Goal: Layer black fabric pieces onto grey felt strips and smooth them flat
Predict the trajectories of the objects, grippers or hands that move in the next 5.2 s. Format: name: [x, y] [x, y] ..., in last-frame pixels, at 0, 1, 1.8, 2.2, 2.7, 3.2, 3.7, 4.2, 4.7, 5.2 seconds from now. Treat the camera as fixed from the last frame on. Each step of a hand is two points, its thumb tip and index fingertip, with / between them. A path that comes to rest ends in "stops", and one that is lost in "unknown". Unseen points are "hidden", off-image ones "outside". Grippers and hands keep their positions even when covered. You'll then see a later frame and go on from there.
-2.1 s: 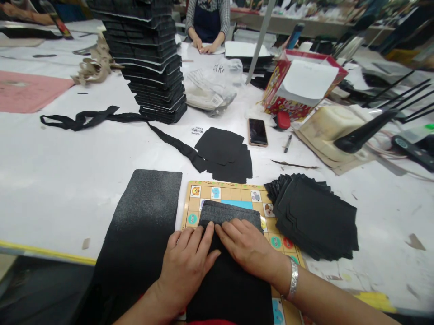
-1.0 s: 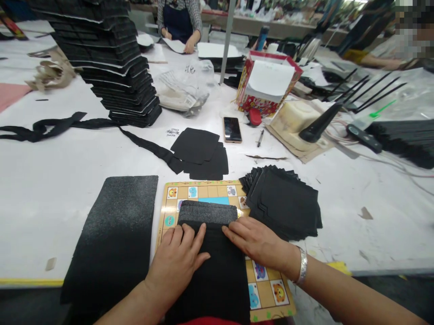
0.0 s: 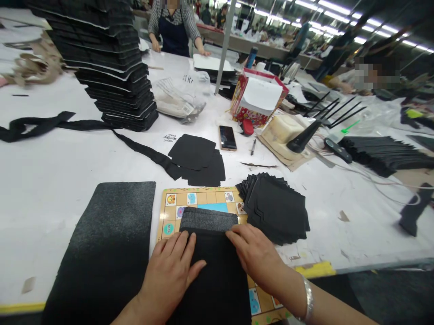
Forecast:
black fabric pieces with folded edge: [213, 281] [208, 278] [207, 274] [208, 276] [211, 279] [215, 283] [215, 283] [218, 285] [213, 287] [212, 281]
left hand: [200, 257]/[195, 236] [188, 234]/[190, 216] [188, 245]/[190, 233] [191, 244]/[192, 225] [199, 247]/[197, 231] [207, 254]/[207, 229] [210, 259]/[213, 228] [213, 260]/[215, 229] [197, 249]/[191, 226] [193, 251]/[193, 235]
right hand: [235, 242]/[224, 237] [220, 237]/[226, 235] [205, 236]/[196, 230] [204, 239]/[196, 231] [215, 239]/[207, 233] [234, 241]/[223, 235] [240, 242]/[230, 237] [246, 245]/[234, 232] [234, 239]/[225, 232] [204, 228]/[206, 229]

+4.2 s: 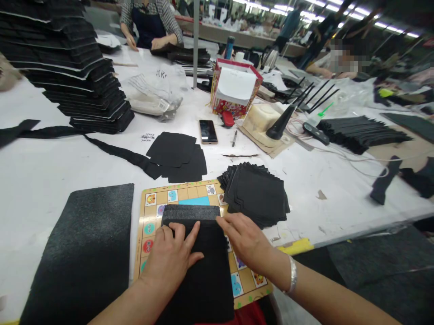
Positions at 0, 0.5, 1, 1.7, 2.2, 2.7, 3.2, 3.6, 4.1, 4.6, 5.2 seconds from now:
black fabric pieces with folded edge: [201, 274] [194, 277] [193, 271] [193, 272] [193, 272] [192, 273] [191, 275] [192, 277] [191, 283] [190, 285] [193, 289]
left hand: [197, 252]/[198, 222] [179, 243]/[172, 222] [176, 246]/[174, 230] [177, 244]/[178, 226] [177, 245]/[176, 229] [178, 242]/[176, 224] [174, 231]/[176, 224] [175, 229]/[176, 230] [173, 236]/[177, 234] [180, 227]/[181, 232] [175, 228]/[179, 231]
right hand: [226, 232]/[215, 222] [215, 228]/[207, 223] [186, 222]/[189, 223] [182, 220]/[184, 219] [182, 219]/[184, 219] [193, 229]/[182, 226] [224, 228]/[216, 231] [203, 236]/[205, 230] [206, 248]/[217, 240] [201, 250]/[201, 245] [196, 265]/[196, 258]

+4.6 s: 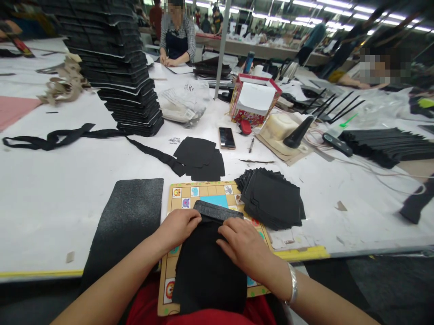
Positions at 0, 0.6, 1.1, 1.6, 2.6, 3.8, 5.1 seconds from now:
black fabric pieces with folded edge: [212, 266] [213, 270] [211, 270] [210, 264] [211, 264] [275, 194] [275, 194]
black notched fabric piece: hidden hidden hidden hidden hidden [211, 254] [197, 157]
left hand: [203, 219]/[202, 224] [197, 219]/[199, 223] [198, 220]/[200, 223] [199, 219]/[200, 224] [197, 252]/[204, 238] [199, 227]/[204, 213] unknown
right hand: [220, 240]/[220, 236] [214, 253]/[214, 247] [216, 248]/[214, 244] [216, 243]/[214, 236] [221, 243]/[217, 241] [227, 226]/[227, 228] [204, 147]/[209, 143]

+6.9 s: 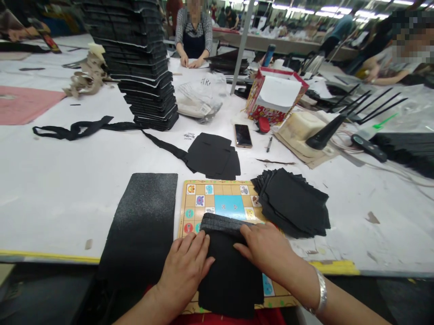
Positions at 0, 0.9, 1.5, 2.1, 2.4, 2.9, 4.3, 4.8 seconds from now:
left hand: [210, 254]/[211, 238] [212, 253]/[208, 234] [216, 250]/[213, 232] [220, 256]/[219, 233] [228, 260]/[220, 235] [228, 262]/[222, 235] [207, 234]/[210, 218] [211, 237]/[210, 225]
right hand: [234, 243]/[240, 238] [221, 241]/[212, 231] [233, 242]/[223, 234] [254, 249]/[242, 241] [260, 253]/[247, 242] [240, 253]/[230, 237] [230, 241]/[234, 234] [224, 233]/[232, 227]

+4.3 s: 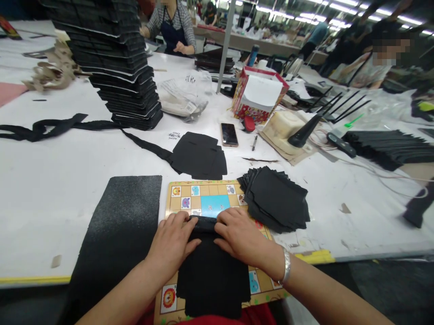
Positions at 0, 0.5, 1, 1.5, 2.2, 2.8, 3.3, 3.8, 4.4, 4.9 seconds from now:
left hand: [194, 237]/[197, 220] [197, 239]/[196, 228] [195, 246]/[196, 233] [192, 239]/[188, 225] [205, 247]/[204, 227] [213, 255]/[205, 229] [217, 258]/[210, 230] [209, 250]/[202, 230] [205, 248]/[197, 229] [201, 240]/[193, 221]
right hand: [217, 242]/[221, 235] [211, 234]/[219, 227] [207, 230]/[199, 225] [205, 236]/[198, 229] [234, 234]/[224, 229] [241, 238]/[230, 231] [232, 244]/[222, 230] [214, 224]/[212, 219] [203, 226]/[198, 222] [203, 231]/[197, 224]

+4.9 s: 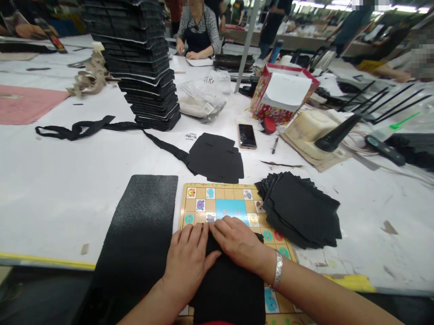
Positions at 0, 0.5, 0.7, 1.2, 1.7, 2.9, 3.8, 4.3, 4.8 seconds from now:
stack of black fabric pieces with grey edges: [229, 274] [230, 280] [231, 281] [232, 281] [232, 285] [224, 289] [273, 258] [310, 217] [322, 210]
left hand: [215, 247]/[206, 226] [215, 245]/[216, 229] [218, 247]/[218, 227] [225, 259]/[220, 231] [228, 263]/[232, 231] [209, 243]/[209, 243] [199, 248]/[195, 221] unknown
right hand: [216, 237]/[211, 229] [237, 241]/[228, 233] [249, 244]/[238, 237] [260, 250]/[249, 241] [276, 256]/[264, 246] [243, 257]/[243, 254] [299, 237]/[292, 231] [269, 212]/[281, 193] [291, 226]/[283, 205]

